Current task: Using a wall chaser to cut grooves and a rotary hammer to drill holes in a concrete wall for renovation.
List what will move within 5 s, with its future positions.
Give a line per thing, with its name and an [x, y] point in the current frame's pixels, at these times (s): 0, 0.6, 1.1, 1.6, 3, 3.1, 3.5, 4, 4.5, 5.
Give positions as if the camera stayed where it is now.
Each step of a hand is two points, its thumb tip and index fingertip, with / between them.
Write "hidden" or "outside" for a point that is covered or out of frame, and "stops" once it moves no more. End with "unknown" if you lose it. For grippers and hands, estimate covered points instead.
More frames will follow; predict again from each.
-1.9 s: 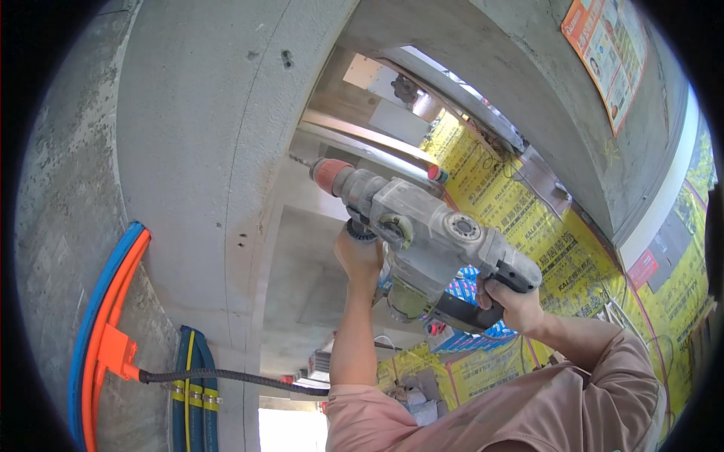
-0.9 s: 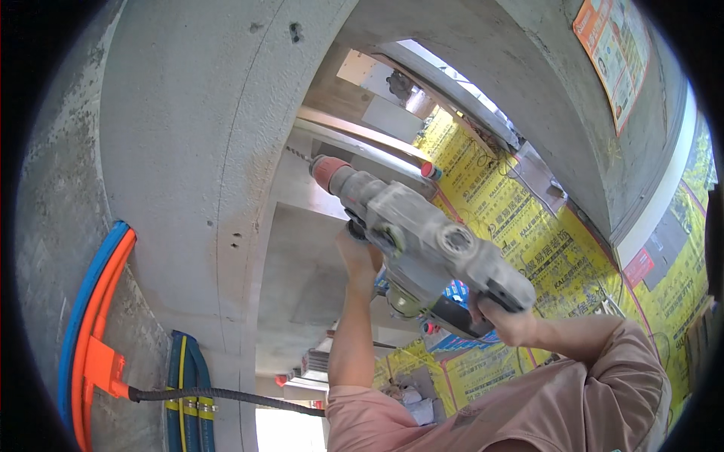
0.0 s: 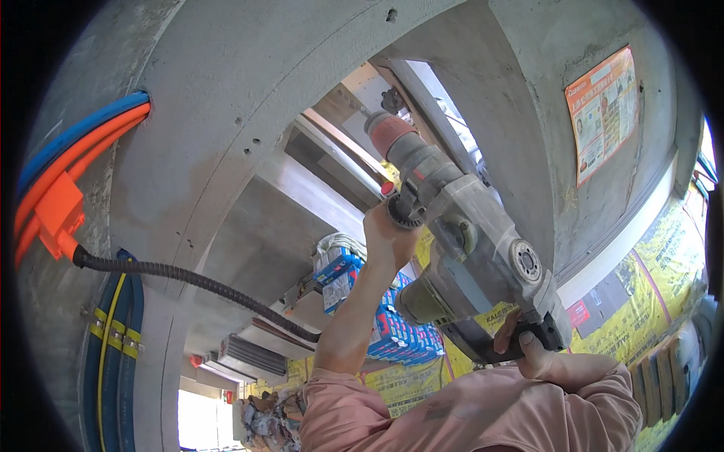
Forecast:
gray and green rotary hammer: [473, 243] [477, 250] [471, 251] [463, 236] [474, 216] [470, 208] [454, 202] [456, 239] [462, 249] [415, 216]
left hand: [422, 214]/[417, 208] [422, 207]/[415, 203] [420, 206]/[413, 201] [406, 191]/[396, 191] [407, 200]/[391, 202] [408, 199]/[391, 200] [388, 198]/[375, 201] [397, 214]/[388, 212] [407, 220]/[405, 219] [374, 206]/[372, 207]
right hand: [528, 334]/[506, 327] [533, 356]/[523, 329] [532, 352]/[528, 325] [539, 326]/[533, 305] [547, 253]/[533, 249] [546, 244]/[533, 241] [536, 232]/[517, 228] [533, 310]/[521, 294] [535, 349]/[524, 321] [475, 263]/[465, 242]

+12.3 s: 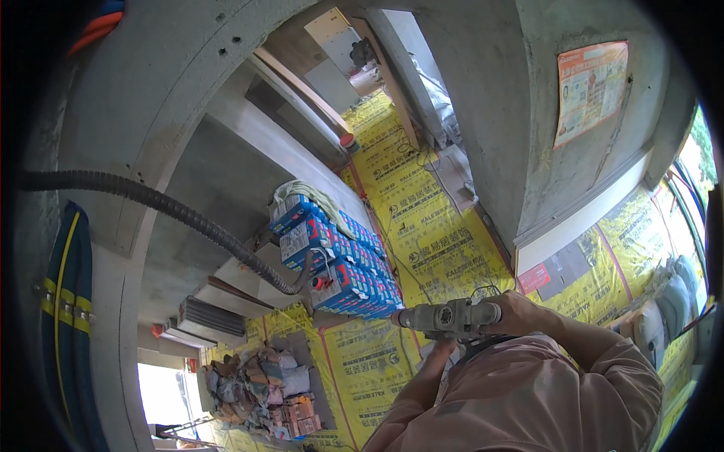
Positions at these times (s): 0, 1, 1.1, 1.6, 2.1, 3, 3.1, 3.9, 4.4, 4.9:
gray and green rotary hammer: [455, 320] [453, 268] [446, 262] [433, 162] [376, 156] [367, 106] [371, 104] [432, 160] [402, 141] [357, 146]
right hand: [484, 331]/[483, 316] [498, 288]/[495, 270] [503, 277]/[500, 258] [480, 232]/[476, 227] [418, 237]/[418, 217] [410, 147]/[408, 134] [420, 138]/[417, 124] [516, 191]/[499, 186] [491, 160]/[477, 155] [443, 164]/[434, 164]

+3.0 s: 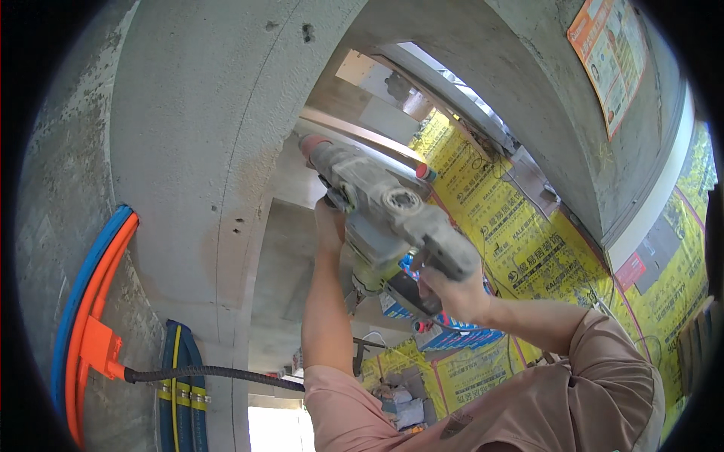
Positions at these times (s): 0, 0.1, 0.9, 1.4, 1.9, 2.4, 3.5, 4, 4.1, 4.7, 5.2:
gray and green rotary hammer: [382, 220] [384, 220] [449, 275] [418, 260] [384, 268] [367, 271] [362, 269] [359, 261] [373, 267] [362, 268] [420, 273]
left hand: [345, 197]/[347, 192] [349, 200]/[349, 195] [396, 280]/[382, 283] [366, 273]/[357, 281] [339, 277]/[332, 283] [328, 274]/[320, 279] [321, 265]/[314, 272] [321, 261]/[315, 267] [326, 266]/[319, 270] [325, 267]/[319, 270] [362, 292]/[351, 296]
right hand: [422, 272]/[419, 256] [427, 266]/[422, 247] [539, 294]/[526, 280] [507, 267]/[495, 258] [460, 277]/[454, 274] [433, 283]/[428, 276] [418, 284]/[414, 278] [412, 267]/[405, 263] [425, 283]/[414, 274] [419, 287]/[407, 271] [495, 273]/[480, 274]

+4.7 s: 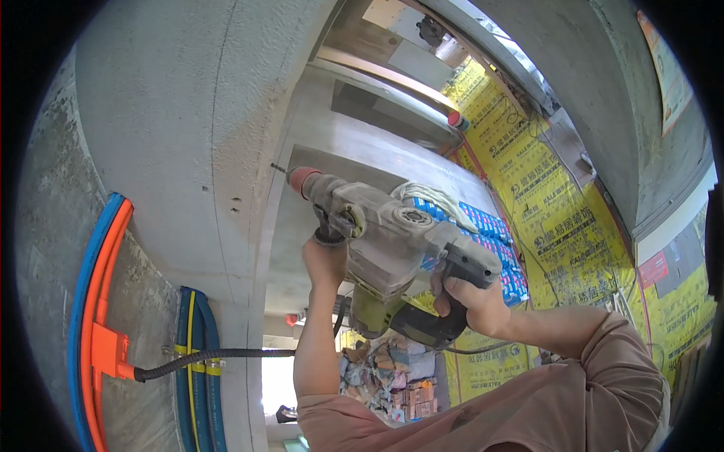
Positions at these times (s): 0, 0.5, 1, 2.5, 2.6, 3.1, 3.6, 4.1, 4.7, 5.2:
gray and green rotary hammer: [385, 243] [450, 259] [432, 243] [363, 236] [362, 235] [361, 246] [354, 245] [343, 235] [466, 241] [482, 294]
left hand: [345, 233]/[337, 235] [383, 268]/[370, 271] [373, 263]/[361, 266] [325, 240]/[319, 242] [325, 242]/[319, 244] [322, 247]/[321, 247] [323, 242]/[315, 240] [319, 240]/[313, 239] [402, 270]/[388, 267] [431, 287]/[418, 276]
right hand: [448, 284]/[436, 260] [536, 278]/[518, 272] [530, 247]/[515, 242] [411, 234]/[409, 234] [413, 238]/[411, 237] [411, 255]/[408, 253] [394, 262]/[389, 252] [380, 238]/[378, 238] [556, 235]/[537, 235] [576, 364]/[559, 357]

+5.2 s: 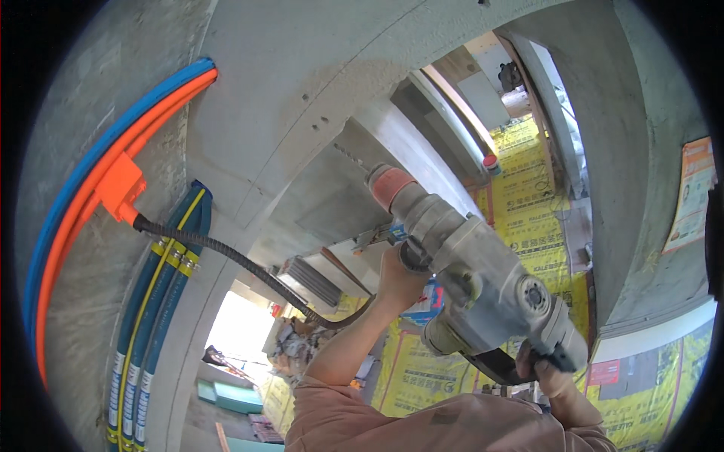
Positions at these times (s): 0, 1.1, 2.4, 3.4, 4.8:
gray and green rotary hammer: [481, 280] [416, 307] [434, 323] [419, 305] [459, 289]
left hand: [441, 262]/[433, 249] [404, 250]/[403, 247] [420, 260]/[421, 243] [413, 245]/[409, 244] [406, 251]/[397, 250]
right hand: [537, 362]/[521, 360] [406, 424]/[421, 396] [417, 451]/[445, 414] [392, 426]/[415, 402] [513, 381]/[504, 353]

